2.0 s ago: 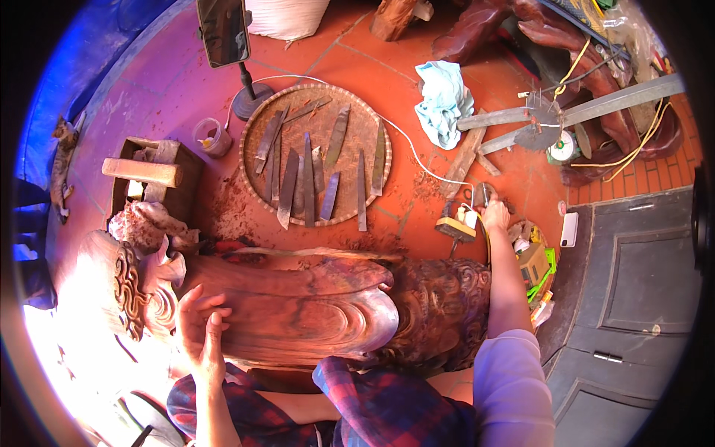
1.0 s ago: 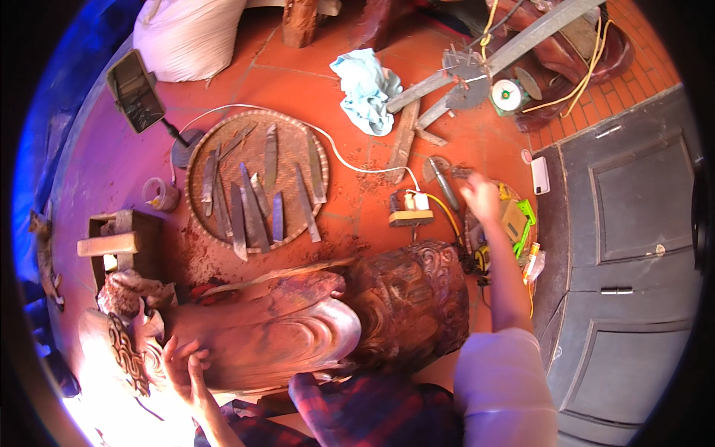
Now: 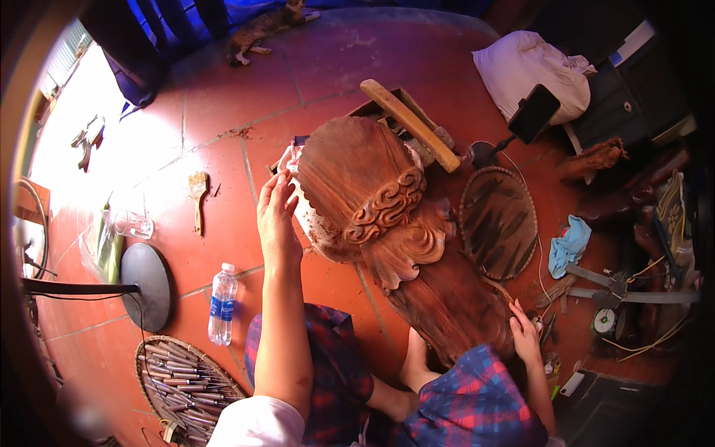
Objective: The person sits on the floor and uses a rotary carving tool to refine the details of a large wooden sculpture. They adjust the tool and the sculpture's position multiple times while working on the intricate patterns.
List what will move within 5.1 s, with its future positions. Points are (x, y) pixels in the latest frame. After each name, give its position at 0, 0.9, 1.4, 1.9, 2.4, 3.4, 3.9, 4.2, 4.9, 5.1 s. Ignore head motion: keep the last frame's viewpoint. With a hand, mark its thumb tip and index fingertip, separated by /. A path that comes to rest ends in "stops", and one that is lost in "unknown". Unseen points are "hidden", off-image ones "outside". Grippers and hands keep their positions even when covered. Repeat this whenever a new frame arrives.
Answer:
large carved wooden sculpture: (408, 246) (387, 240) (393, 241) stops
long wooden mallet stick: (411, 123) (411, 123) (411, 123) (425, 115) (507, 226) (472, 246) (471, 258) (466, 256) (479, 234) (480, 225)
left hand: (279, 179)/(283, 169) (275, 184)/(291, 171) (275, 183)/(291, 171) (278, 183)/(294, 171) (277, 178)/(293, 165) (287, 181)/(285, 167) (173, 312)/(174, 300) (183, 377)/(182, 375) (229, 358)/(213, 353) (221, 357)/(219, 354)
right hand: (513, 320)/(513, 305) (438, 278)/(428, 243) (465, 162)/(471, 156) (435, 155)/(438, 152) (515, 266)/(488, 251) (457, 282)/(455, 265) (454, 277)/(453, 263) (455, 268)/(453, 253) (478, 238)/(471, 230) (479, 230)/(471, 220)

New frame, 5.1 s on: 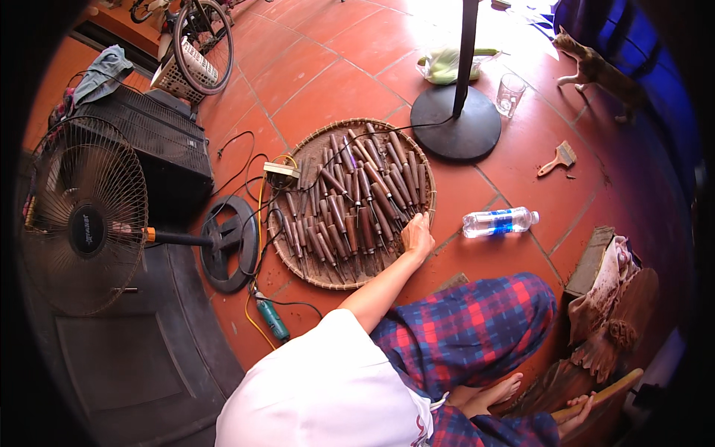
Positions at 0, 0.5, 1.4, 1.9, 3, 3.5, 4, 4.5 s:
wood-handled carving gouge: hidden hidden hidden (288, 236) (303, 251) (311, 191) (302, 173) (295, 172)
left hand: (425, 222)/(425, 219) (449, 271)/(449, 259) (304, 214)/(301, 211) (293, 237)/(293, 240) (310, 246)/(306, 249) (327, 192)/(317, 187) (320, 191)/(319, 191) (318, 197)/(317, 196)
right hand: (593, 398)/(596, 390) (488, 376)/(518, 373) unknown

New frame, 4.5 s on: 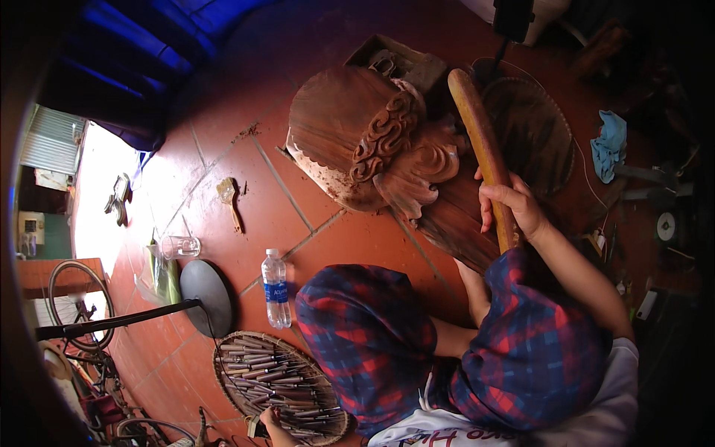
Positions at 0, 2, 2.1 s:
long wooden mallet stick: (488, 156) (480, 157) (469, 158)
wood-handled carving gouge: (259, 420) (299, 60) (328, 32)
left hand: (282, 406)/(281, 406) (250, 57)/(320, 29) (298, 24)/(362, 20)

